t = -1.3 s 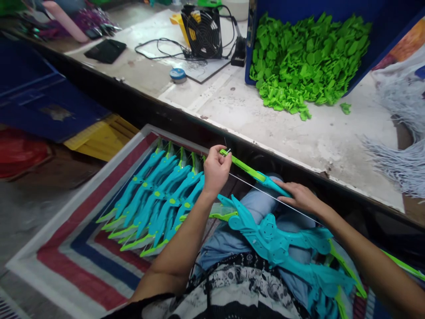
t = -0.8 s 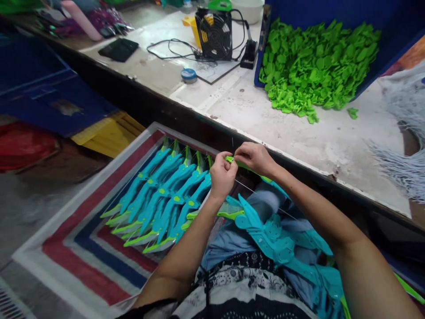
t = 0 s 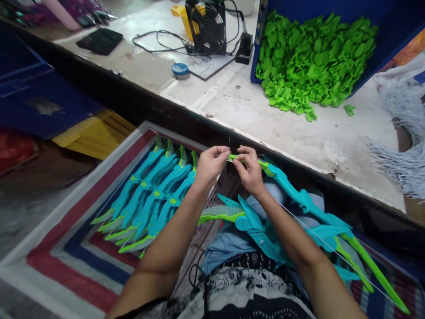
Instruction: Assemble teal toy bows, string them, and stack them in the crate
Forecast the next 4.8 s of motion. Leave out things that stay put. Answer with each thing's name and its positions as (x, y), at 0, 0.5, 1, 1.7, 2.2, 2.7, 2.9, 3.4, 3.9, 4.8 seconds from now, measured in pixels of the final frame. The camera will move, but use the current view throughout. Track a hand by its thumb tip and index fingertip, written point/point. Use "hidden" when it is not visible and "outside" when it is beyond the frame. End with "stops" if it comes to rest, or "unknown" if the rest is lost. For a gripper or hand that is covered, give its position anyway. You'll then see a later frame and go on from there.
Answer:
small green plastic cap: hidden hidden hidden hidden hidden hidden hidden (322, 174) (300, 201) (298, 199)
white bow string: (315, 236) (318, 237) (319, 237) (299, 231) (302, 235) (291, 229) (289, 227) stops
left hand: (231, 151)/(228, 152) (235, 158)/(231, 161) (227, 160)/(225, 161) (228, 176)/(223, 177) (228, 182)/(224, 182) (236, 177)/(233, 172) (293, 195)/(293, 184) (298, 195)/(296, 191) (302, 196)/(298, 197) (304, 200)/(301, 196)
right hand: (231, 164)/(230, 167) (232, 156)/(227, 157) (229, 160)/(223, 162) (223, 175)/(221, 179) (227, 179)/(228, 180) (307, 128)/(303, 129) (304, 116)/(304, 118) (328, 169)/(321, 171) (298, 195)/(293, 194) (296, 202)/(299, 183)

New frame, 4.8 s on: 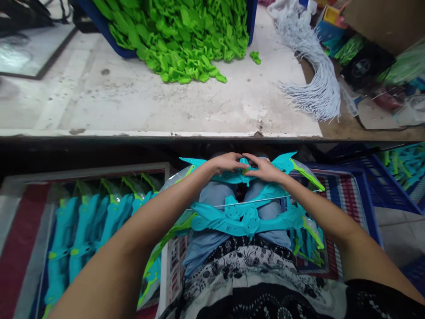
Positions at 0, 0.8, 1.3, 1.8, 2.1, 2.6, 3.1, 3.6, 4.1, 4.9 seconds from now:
teal toy bow with green tips: (244, 169) (248, 168) (239, 165) (245, 170) (249, 163) (239, 165) (241, 182) (239, 177) (246, 176) (248, 173)
teal toy bow with green tips: (250, 222) (250, 222) (250, 222) (246, 222) (244, 230) (238, 231) (244, 228) stops
small green plastic cap: (245, 170) (245, 161) (243, 162) (242, 162) (247, 155) (236, 157) hidden hidden hidden hidden
small green plastic cap: hidden hidden hidden hidden hidden hidden hidden (220, 73) (251, 189) (250, 177)
white bow string: (244, 203) (245, 200) (239, 192) (241, 202) (249, 209) (248, 184) (236, 159) (233, 154) (225, 151) (223, 159)
left hand: (248, 169)/(247, 165) (239, 174)/(247, 163) (234, 165)/(239, 159) (237, 171)/(249, 164) (240, 165)/(253, 156) (232, 169)/(244, 158) (243, 175)/(241, 176) (226, 147)/(228, 149) (245, 181)/(243, 167) (253, 171)/(243, 177)
right hand: (244, 173)/(242, 153) (249, 161)/(244, 156) (209, 140)/(210, 143) (225, 232)/(226, 213) (231, 248)/(226, 229) (222, 248)/(213, 242) (238, 129)/(233, 132) (223, 62)/(223, 78) (254, 192)/(251, 190) (254, 178)/(251, 175)

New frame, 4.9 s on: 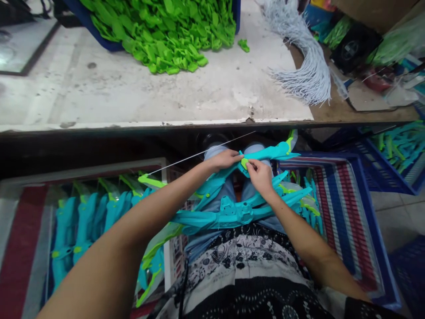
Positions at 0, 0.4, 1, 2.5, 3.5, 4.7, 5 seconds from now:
teal toy bow with green tips: (242, 159) (243, 160) (242, 163) (123, 225) stops
teal toy bow with green tips: (228, 206) (228, 206) (228, 206) (228, 206) (237, 171) (236, 168) (237, 167)
teal toy bow with green tips: (244, 214) (244, 214) (244, 214) (245, 213) (241, 197) stops
small green plastic cap: (244, 163) (247, 167) (244, 165) (132, 238) stops
small green plastic cap: hidden hidden hidden hidden hidden (224, 84) (241, 120)
white bow string: (216, 147) (212, 148) (218, 145) (124, 234) (124, 234) (124, 234) hidden
left hand: (247, 157)/(238, 163) (248, 162)/(238, 164) (242, 168)/(238, 165) unknown
right hand: (248, 163)/(245, 162) (246, 165)/(250, 158) (242, 166)/(248, 155) (260, 222)/(256, 206) (257, 192)/(247, 188) (228, 87)/(222, 85) (240, 121)/(238, 119)

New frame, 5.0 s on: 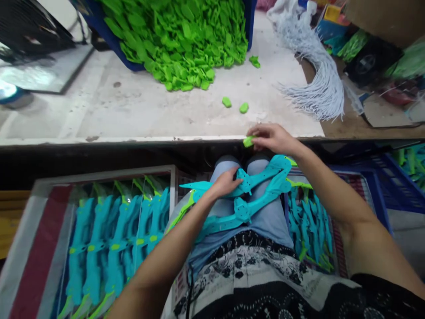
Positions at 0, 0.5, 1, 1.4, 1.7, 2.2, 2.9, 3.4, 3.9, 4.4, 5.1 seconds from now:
small green plastic cap: (248, 141) (245, 180) (246, 179) (246, 183) (247, 186) (244, 178) (245, 184) stops
small green plastic cap: (244, 107) (244, 107) (244, 107) (244, 107) (244, 107) (244, 107) (239, 137) (249, 212) (246, 212) (239, 220) (241, 217)
left hand: (242, 180)/(242, 168) (247, 176)/(248, 172) (246, 175)/(247, 175) (246, 179)/(248, 175) (247, 179)/(249, 176) (250, 177)/(248, 174) (243, 212)/(236, 216) (251, 207)/(239, 212) (249, 209)/(242, 212) (240, 214)/(235, 206) (237, 227)/(237, 209)
right hand: (248, 141)/(246, 137) (246, 181)/(248, 181) (246, 179)/(249, 180) (245, 181)/(249, 184) (242, 185)/(245, 179) (244, 173)/(247, 177) (238, 140)/(242, 141) (249, 215)/(249, 213) (246, 215)/(249, 203) (296, 165)/(292, 162) (250, 185)/(242, 173)

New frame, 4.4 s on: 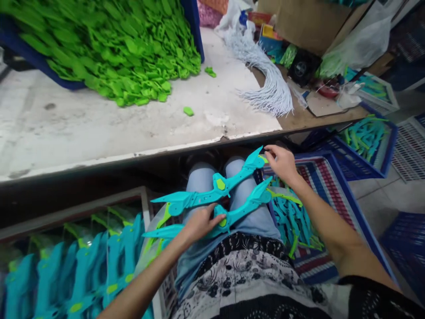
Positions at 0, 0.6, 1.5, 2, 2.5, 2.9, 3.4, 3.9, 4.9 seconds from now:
teal toy bow with green tips: (220, 187) (219, 188) (217, 189) (211, 186) (210, 181) stops
teal toy bow with green tips: (222, 220) (223, 218) (222, 218) (222, 218) (222, 218) (229, 216) (233, 215) stops
small green plastic cap: (220, 184) (220, 184) (219, 186) (212, 184) (211, 176) stops
small green plastic cap: (222, 222) (223, 218) (222, 218) (222, 218) (222, 218) (227, 219) hidden hidden (230, 215)
white bow string: hidden hidden hidden hidden (296, 125) (291, 139) (285, 138) (284, 136) (232, 175)
white bow string: hidden hidden hidden hidden (300, 126) (295, 140) (289, 138) (287, 136) (283, 136)
left hand: (222, 215)/(217, 210) (221, 229)/(218, 212) (225, 193)/(220, 177) (218, 188)/(214, 174) (231, 182)/(226, 172) (264, 197)/(260, 201) (287, 169)/(286, 169) (289, 169)/(288, 168) (206, 175)/(204, 177)
right hand: (263, 157)/(260, 155) (228, 185)/(218, 176) (278, 135)/(273, 134) unknown

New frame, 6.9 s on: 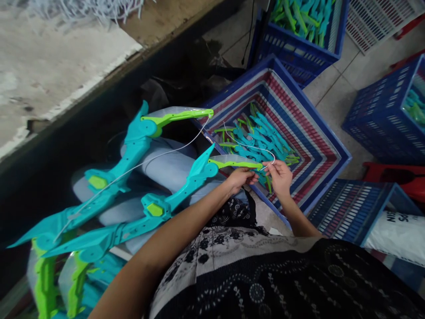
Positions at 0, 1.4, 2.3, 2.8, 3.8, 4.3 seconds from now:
teal toy bow with green tips: (155, 212) (155, 212) (155, 208) (170, 202) (147, 221) (139, 239)
white bow string: (246, 146) (260, 167) (144, 255) outside (66, 310) (75, 318)
left hand: (256, 174)/(257, 172) (258, 172)/(258, 178) outside outside outside outside
right hand: (268, 163)/(268, 164) (255, 169)/(255, 158) (198, 164)/(196, 154) (153, 231)/(124, 237) (137, 244)/(133, 240) (146, 246)/(140, 237)

